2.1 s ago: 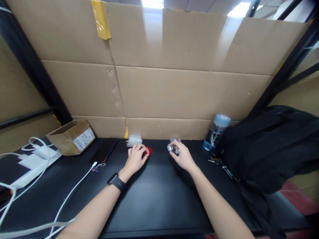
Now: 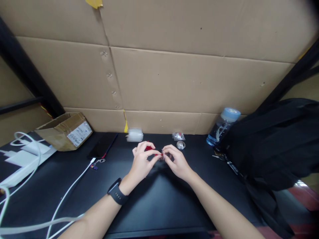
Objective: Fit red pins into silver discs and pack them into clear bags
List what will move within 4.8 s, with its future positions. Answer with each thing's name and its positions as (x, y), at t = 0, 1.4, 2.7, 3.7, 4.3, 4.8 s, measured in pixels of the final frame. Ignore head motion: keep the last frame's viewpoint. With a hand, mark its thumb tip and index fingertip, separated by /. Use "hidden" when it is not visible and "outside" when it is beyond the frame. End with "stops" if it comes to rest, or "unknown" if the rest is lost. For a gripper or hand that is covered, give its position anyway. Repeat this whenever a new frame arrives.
silver disc: hidden (180, 144) (179, 146) (160, 155) stops
red pin: (161, 156) (168, 160) (168, 160) (168, 160) hidden hidden
red pin: hidden hidden (155, 149) (158, 154) stops
left hand: (160, 154)/(159, 155) (146, 154)/(148, 152) (154, 151)/(155, 149) (156, 155)/(158, 153) (157, 155)/(159, 154) (157, 153)/(158, 154)
right hand: (164, 155)/(162, 157) (179, 148)/(179, 145) (172, 149)/(173, 142) (159, 165)/(162, 155) (158, 163)/(163, 155) (162, 156)/(160, 157)

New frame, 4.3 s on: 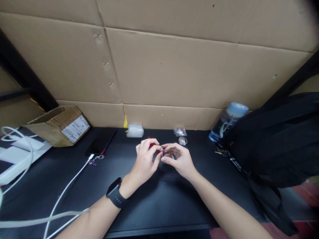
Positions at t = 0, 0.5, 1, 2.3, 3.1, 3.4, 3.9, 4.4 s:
silver disc: (169, 157) (169, 157) (169, 157) (165, 153) (171, 147) (183, 139) stops
silver disc: (163, 152) (164, 151) (160, 155) (163, 152) (169, 146) (180, 138) stops
red pin: hidden hidden hidden (167, 153) (174, 150) (186, 142) stops
red pin: (161, 151) (162, 152) (164, 154) (161, 153) (165, 148) (176, 140) (177, 139) (178, 138)
clear plastic bag: hidden hidden hidden hidden (134, 134) (160, 153) (173, 171) (176, 170)
left hand: (159, 152)/(161, 151) (160, 150)/(161, 150) (162, 157)/(165, 152) (161, 152)/(161, 153) (130, 135)/(130, 132) (155, 148)/(157, 148) (168, 167)/(170, 167) (172, 171)/(175, 167)
right hand: (161, 160)/(166, 152) (165, 154)/(163, 154) (166, 153)/(166, 155) (166, 151)/(163, 145) (168, 153)/(168, 143) (179, 144)/(179, 135) (180, 143)/(181, 134) (181, 142)/(182, 133)

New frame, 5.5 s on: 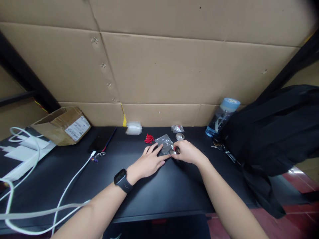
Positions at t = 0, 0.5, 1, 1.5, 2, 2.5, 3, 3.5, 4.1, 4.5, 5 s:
silver disc: (175, 150) (169, 145) (165, 141) (165, 142) (165, 141) (164, 143) (164, 145) (164, 143) (165, 143) (164, 147) (164, 144)
silver disc: (175, 150) (169, 145) hidden hidden hidden hidden hidden hidden hidden hidden hidden
left hand: (163, 161)/(171, 155) (164, 163)/(172, 157) (163, 163)/(169, 155) (164, 161)/(164, 150) (163, 160)/(166, 148) (158, 148)/(159, 150) (156, 149)/(157, 147) (156, 146)/(155, 139) (158, 146)/(154, 136) (158, 152)/(159, 140) (160, 153)/(160, 155)
right hand: (173, 156)/(175, 153) (171, 149)/(168, 144) (168, 145)/(166, 141) (170, 159)/(171, 153) (170, 163)/(166, 148) (176, 153)/(170, 148) (170, 149)/(169, 149) (172, 145)/(172, 147) (173, 141)/(173, 144) (169, 152)/(168, 150) (167, 152)/(166, 151)

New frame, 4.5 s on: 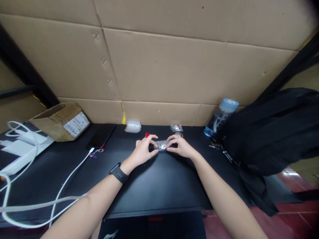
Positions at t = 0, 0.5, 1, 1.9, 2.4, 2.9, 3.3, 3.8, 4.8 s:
silver disc: (162, 145) (163, 143) (166, 139) (164, 147) (164, 146) (163, 138) (165, 129) stops
clear plastic bag: (161, 145) (161, 143) (165, 139) (164, 147) (163, 145) (162, 138) (163, 129) stops
left hand: (157, 150)/(158, 139) (158, 151)/(159, 153) (159, 148)/(164, 139) (157, 146)/(161, 143) (161, 155)/(169, 150) (158, 153)/(163, 151) (151, 146)/(154, 144) (140, 144)/(145, 143) (157, 151)/(154, 151)
right hand: (168, 150)/(167, 149) (166, 150)/(165, 150) (166, 142)/(167, 135) (166, 143)/(164, 142) (167, 143)/(165, 141) (165, 140)/(161, 139) (168, 132)/(167, 128) (178, 139)/(178, 135) (180, 139)/(180, 135)

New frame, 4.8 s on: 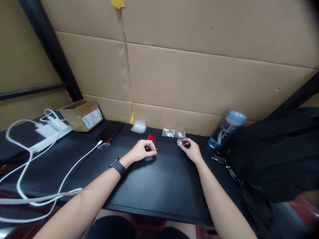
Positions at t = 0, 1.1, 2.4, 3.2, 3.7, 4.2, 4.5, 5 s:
silver disc: (181, 143) (179, 140) (155, 142) (155, 142) (161, 152) stops
red pin: (157, 150) (157, 148) (155, 144) (155, 144) (164, 151) stops
left hand: (157, 152)/(155, 152) (156, 147)/(156, 149) (154, 143)/(155, 144) (154, 142)/(155, 143) (146, 143)/(149, 142) (147, 145)/(147, 147) (150, 143)/(150, 145) (153, 141)/(153, 143)
right hand: (181, 145)/(182, 141) (180, 143)/(180, 140) (156, 146)/(159, 144) (158, 146)/(157, 148) (165, 150)/(165, 152) (178, 143)/(179, 138) (179, 143)/(180, 140) (180, 141)/(181, 137)

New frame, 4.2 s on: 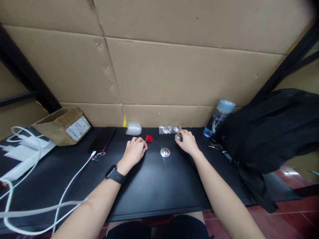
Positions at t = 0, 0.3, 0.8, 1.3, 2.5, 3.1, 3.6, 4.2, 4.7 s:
silver disc: (165, 153) (165, 153) (165, 153) (165, 153) (165, 153) (164, 152) (159, 144) (158, 146) (163, 144)
silver disc: (178, 137) (179, 137) (180, 134) (156, 143) (160, 145) (156, 150) (157, 145) (156, 146) (162, 144)
red pin: (165, 151) (165, 151) (165, 151) (165, 151) hidden (166, 150) (162, 144) (162, 146) (166, 144)
red pin: hidden hidden (152, 142) (153, 143) (158, 145) (154, 148) (155, 145) (154, 148) (159, 144)
left hand: (147, 146)/(146, 149) (149, 145)/(149, 147) (152, 142)/(152, 144) (154, 144)/(156, 144) (158, 147)/(158, 145) (154, 148)/(154, 150) (154, 145)/(154, 145) (156, 148)/(156, 148) (139, 143)/(140, 137)
right hand: (177, 139)/(177, 134) (177, 139)/(178, 135) (178, 137)/(178, 133) (156, 151)/(157, 142) (161, 145)/(161, 148) (166, 151)/(166, 151) (160, 144)/(162, 145) (157, 151)/(157, 143) (163, 149)/(160, 140)

